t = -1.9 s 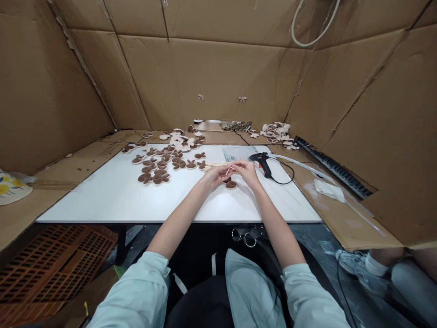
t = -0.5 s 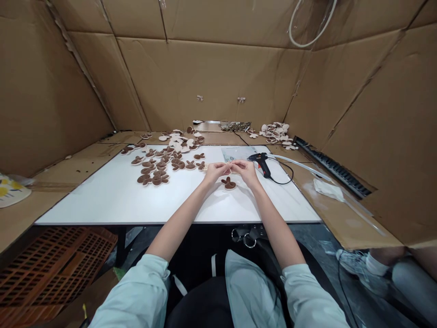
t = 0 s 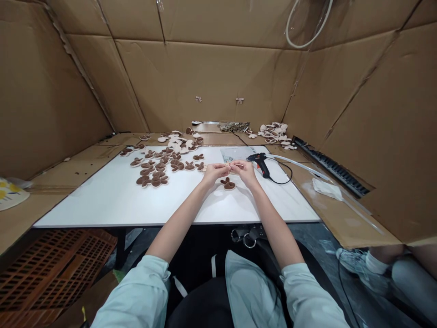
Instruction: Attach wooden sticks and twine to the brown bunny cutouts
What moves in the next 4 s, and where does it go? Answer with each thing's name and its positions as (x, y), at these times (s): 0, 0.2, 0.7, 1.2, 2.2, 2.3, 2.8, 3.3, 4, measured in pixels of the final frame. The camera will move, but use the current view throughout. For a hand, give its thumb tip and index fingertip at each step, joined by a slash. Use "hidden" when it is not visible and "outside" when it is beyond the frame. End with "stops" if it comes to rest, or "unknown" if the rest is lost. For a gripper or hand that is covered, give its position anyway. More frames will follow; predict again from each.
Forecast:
left hand: (232, 169)/(229, 170) (232, 168)/(230, 169) (228, 164)/(228, 166) (227, 166)/(227, 168) (225, 164)/(225, 167) (226, 164)/(225, 167) (230, 166)/(230, 167) (231, 165)/(230, 167) (227, 161)/(229, 166)

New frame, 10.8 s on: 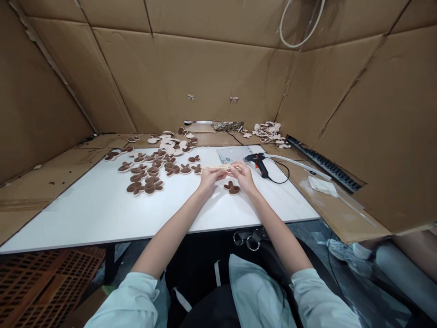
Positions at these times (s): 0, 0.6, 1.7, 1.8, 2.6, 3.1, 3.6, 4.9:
left hand: (229, 171)/(227, 172) (233, 182)/(232, 181) (230, 173)/(229, 179) (230, 173)/(229, 179) (228, 174)/(231, 178) (228, 174)/(228, 179) (227, 173)/(227, 178) (222, 169)/(220, 177)
right hand: (231, 166)/(231, 169) (229, 170)/(230, 175) (228, 172)/(229, 176) (228, 172)/(229, 176) (228, 176)/(228, 175) (229, 175)/(230, 176) (227, 174)/(229, 174) (231, 167)/(230, 165)

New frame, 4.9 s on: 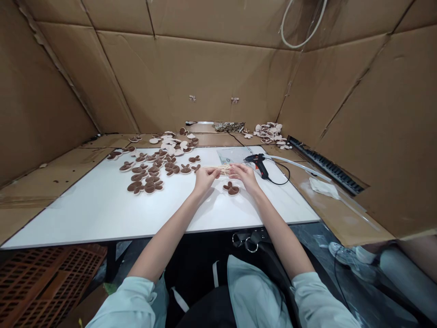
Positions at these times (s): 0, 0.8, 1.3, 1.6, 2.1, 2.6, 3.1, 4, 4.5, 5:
left hand: (221, 170)/(220, 178) (230, 170)/(229, 174) (232, 177)/(228, 180) (231, 178)/(228, 180) (229, 175)/(225, 180) (231, 181)/(229, 182) (228, 176)/(226, 178) (229, 179)/(227, 180) (229, 178)/(229, 179) (228, 179)/(227, 183)
right hand: (231, 167)/(229, 166) (230, 170)/(228, 172) (230, 173)/(230, 175) (230, 172)/(230, 176) (230, 170)/(228, 172) (227, 172)/(227, 177) (233, 168)/(227, 169) (228, 173)/(225, 172) (229, 172)/(227, 170) (226, 173)/(231, 178)

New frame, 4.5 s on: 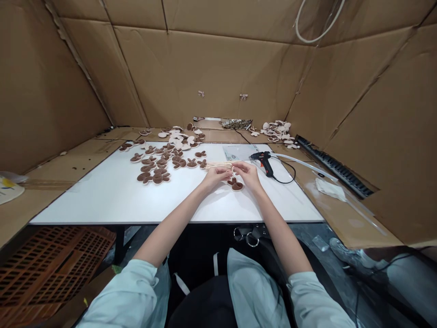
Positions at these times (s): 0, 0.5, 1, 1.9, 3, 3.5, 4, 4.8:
right hand: (234, 167)/(231, 166) (231, 168)/(236, 174) (232, 167)/(236, 173) (234, 164)/(233, 173) stops

